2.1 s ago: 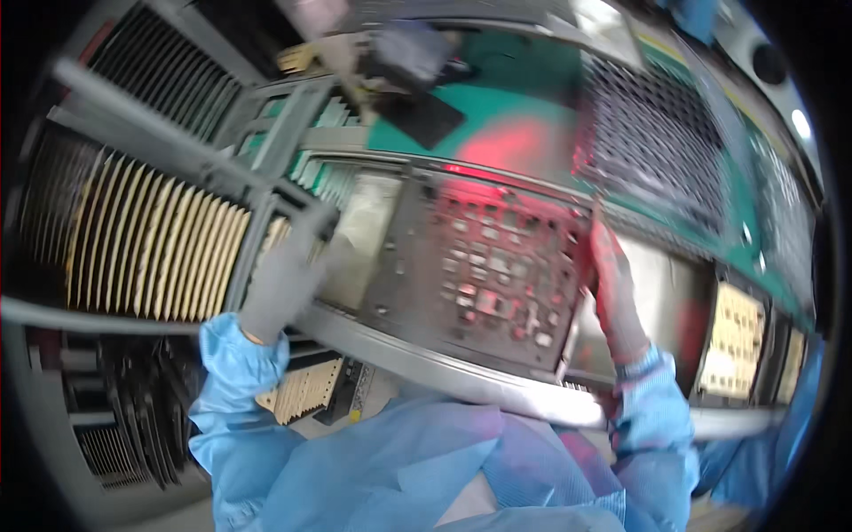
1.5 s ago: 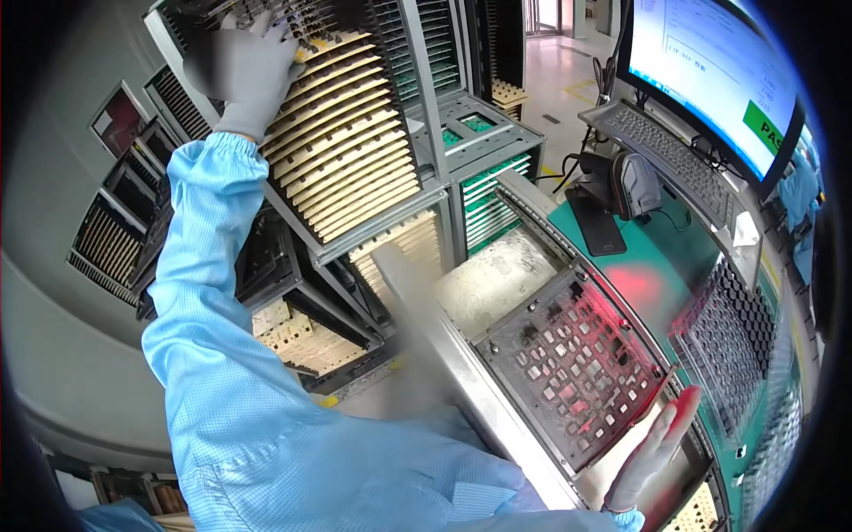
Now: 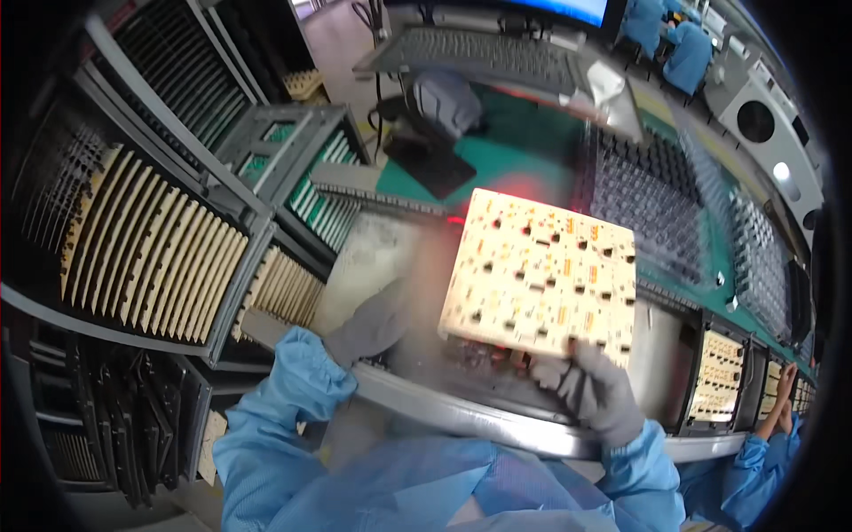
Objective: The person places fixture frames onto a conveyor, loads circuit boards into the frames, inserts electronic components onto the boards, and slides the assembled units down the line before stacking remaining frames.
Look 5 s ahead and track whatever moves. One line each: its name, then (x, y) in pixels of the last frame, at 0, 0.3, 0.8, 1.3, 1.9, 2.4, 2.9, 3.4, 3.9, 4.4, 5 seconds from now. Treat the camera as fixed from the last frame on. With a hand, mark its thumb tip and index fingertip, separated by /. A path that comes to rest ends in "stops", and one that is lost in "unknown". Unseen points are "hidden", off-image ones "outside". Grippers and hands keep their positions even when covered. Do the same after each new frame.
cream circuit board: (542, 277) (533, 340) (530, 326) (545, 329) stops
round black component: hidden hidden hidden hidden hidden hidden hidden hidden (583, 297) (677, 330) (658, 322)
left hand: (423, 311)/(425, 270) (448, 309)/(445, 249) (471, 369)/(499, 322) (435, 363)/(449, 359) (499, 263)/(504, 232) (503, 265)/(500, 247) (516, 255)/(509, 252) (511, 250)/(518, 222) (528, 289)/(555, 257) (528, 308)/(539, 252) (532, 321)/(544, 262)
right hand: (579, 350)/(551, 330) (559, 402)/(536, 387) (588, 433)/(568, 411) (618, 303)/(631, 282) (614, 296)/(623, 308) (635, 175)/(638, 155) (604, 124)/(601, 121) (600, 134)/(603, 133) (570, 310)/(568, 291) (674, 333)/(673, 317) (661, 333)/(656, 316)

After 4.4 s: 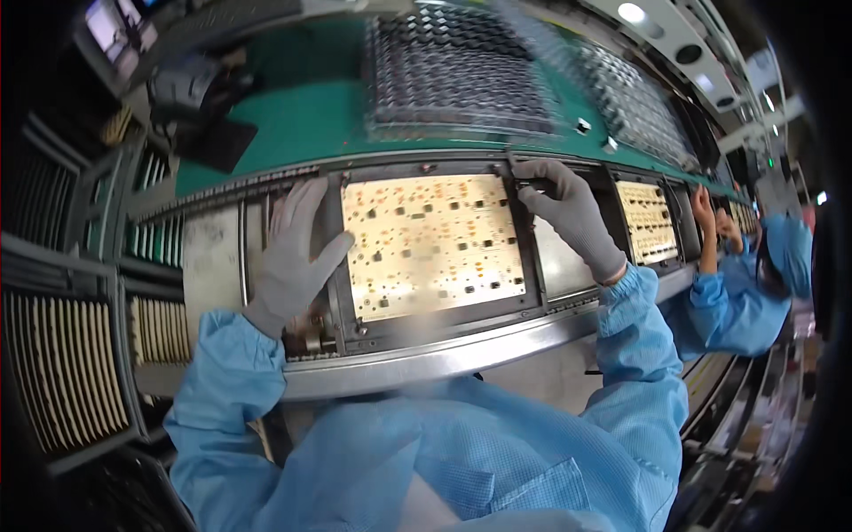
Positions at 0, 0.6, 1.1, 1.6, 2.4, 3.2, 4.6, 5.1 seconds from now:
round black component: (524, 186) (495, 186) (492, 187) (507, 188) stops
left hand: (339, 240)/(319, 183) (346, 251)/(323, 190) (342, 253)/(318, 194) (343, 258)/(319, 202) (336, 259)/(315, 205) (336, 253)/(314, 199) (380, 296)/(388, 279) (426, 313)/(430, 295)
right hand: (522, 191)/(515, 175) (509, 196)/(495, 181) (505, 196)/(493, 182) (468, 73)/(466, 56) (380, 47)/(394, 29) (386, 39)/(392, 26) (394, 292)/(341, 260) (446, 307)/(437, 282)

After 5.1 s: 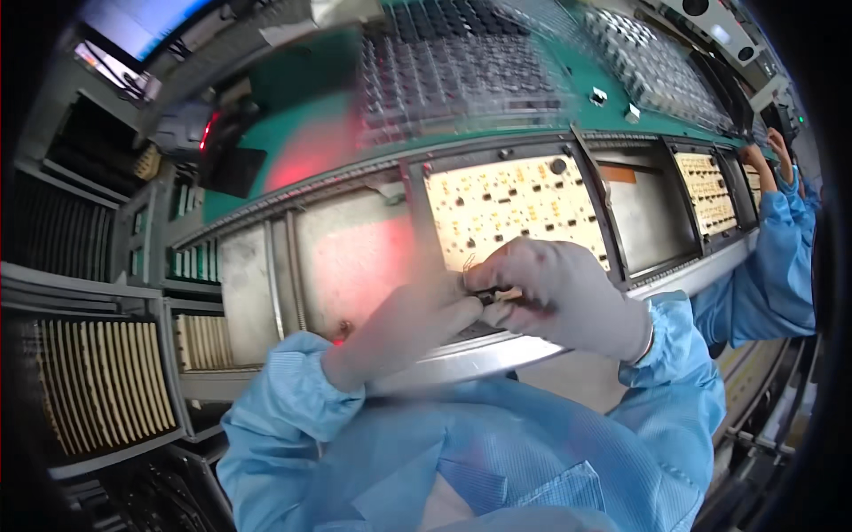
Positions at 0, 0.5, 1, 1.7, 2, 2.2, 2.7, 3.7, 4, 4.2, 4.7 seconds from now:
round black component: (487, 294) (590, 211) (599, 211) (606, 210) (610, 208) (611, 208) (635, 195) stops
black fixture frame: hidden hidden hidden hidden hidden hidden hidden (140, 509) (133, 530) outside (258, 354)
left hand: (476, 313)/(480, 294) (437, 299)/(441, 241) (437, 301)/(437, 243) (436, 301)/(431, 243) (438, 302)/(433, 244) (438, 305)/(436, 246) (439, 296)/(437, 239) outside outside outside (208, 448)/(172, 418)
right hand: (495, 305)/(484, 277) (588, 221)/(582, 202) (594, 219)/(588, 201) (603, 217)/(593, 197) (607, 216)/(599, 196) (607, 216)/(601, 194) (617, 191)/(624, 186) (321, 339)/(322, 312) (225, 405)/(206, 389) (255, 503)/(212, 476) (292, 269)/(299, 227)

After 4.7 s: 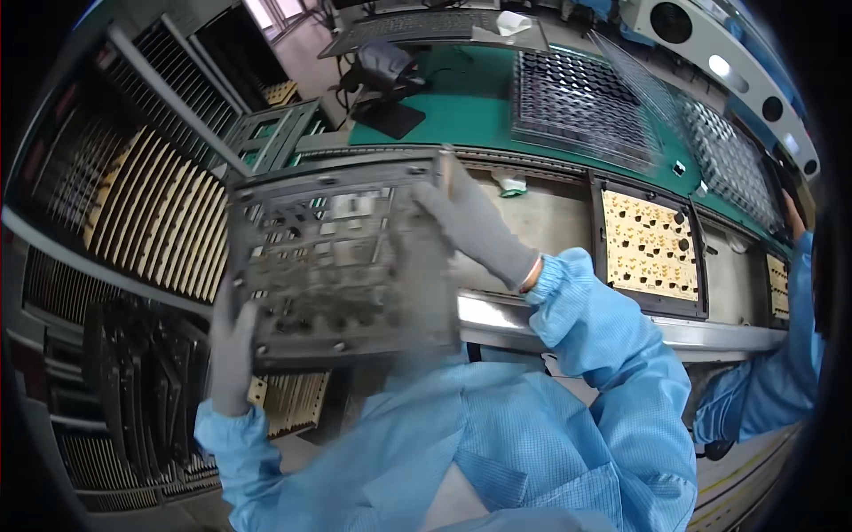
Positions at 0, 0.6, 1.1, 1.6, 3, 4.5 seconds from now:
black fixture frame: (341, 259) (454, 238) (454, 228) (462, 211) stops
cream circuit board: hidden hidden hidden hidden (489, 139) (484, 221)
left hand: (253, 308)/(233, 272) (367, 229)/(365, 220) unknown
right hand: (417, 191)/(430, 170) (517, 187)/(521, 181) (513, 195)/(555, 172) (545, 268)/(523, 228) (517, 187)/(489, 191) (502, 277)/(507, 233)

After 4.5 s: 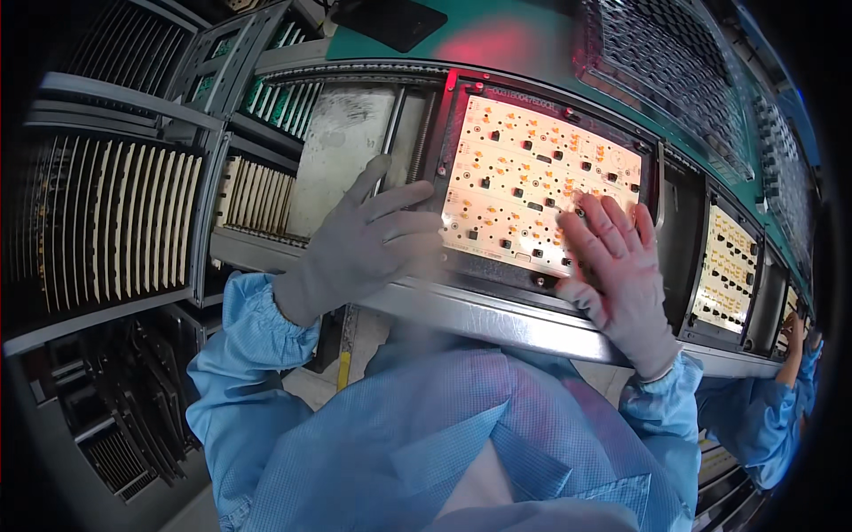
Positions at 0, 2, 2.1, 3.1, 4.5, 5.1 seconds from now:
cream circuit board: (543, 188) (639, 223) stops
round black component: hidden hidden hidden hidden (606, 254) (702, 213)
left hand: (417, 258)/(428, 240) (501, 122)/(497, 107) (502, 121)/(499, 106) (516, 136)/(512, 108) (616, 292)/(611, 282) (585, 234)/(610, 180)
right hand: (562, 282)/(576, 217) (626, 302)/(645, 306) (623, 302)/(642, 305) outside (608, 313)/(612, 257) (696, 223)/(700, 194)

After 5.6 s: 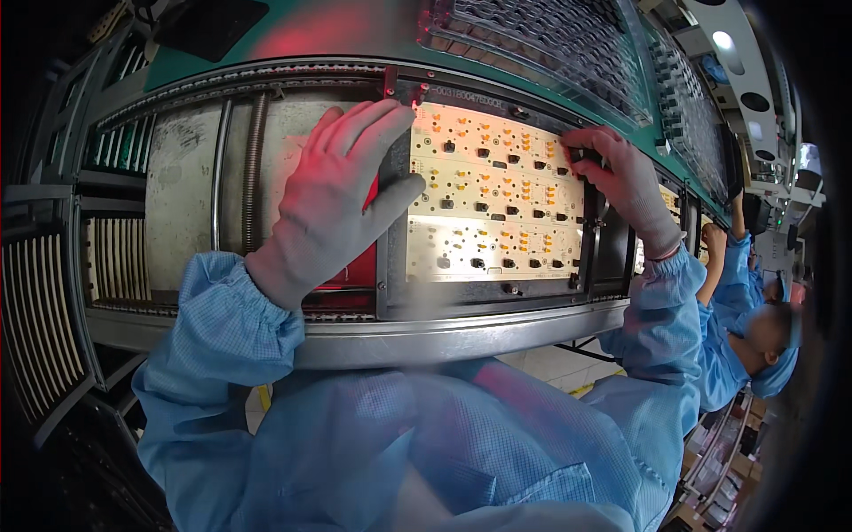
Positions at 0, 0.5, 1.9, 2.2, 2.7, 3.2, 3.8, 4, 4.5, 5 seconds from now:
round black component: hidden hidden hidden (615, 174) (596, 205) (599, 204) (600, 204) (599, 200) hidden hidden
left hand: (401, 181)/(408, 111) (405, 188)/(416, 119) (399, 211)/(418, 144) (409, 216)/(427, 150) (397, 203)/(413, 138) (396, 208)/(412, 139) unknown
right hand: (582, 166)/(569, 140) (578, 163)/(575, 140) outside (605, 177)/(607, 161) (591, 213)/(590, 195) (593, 212)/(593, 192) (595, 211)/(596, 196) (592, 204)/(594, 192) (525, 253)/(521, 206) (493, 198)/(490, 178)

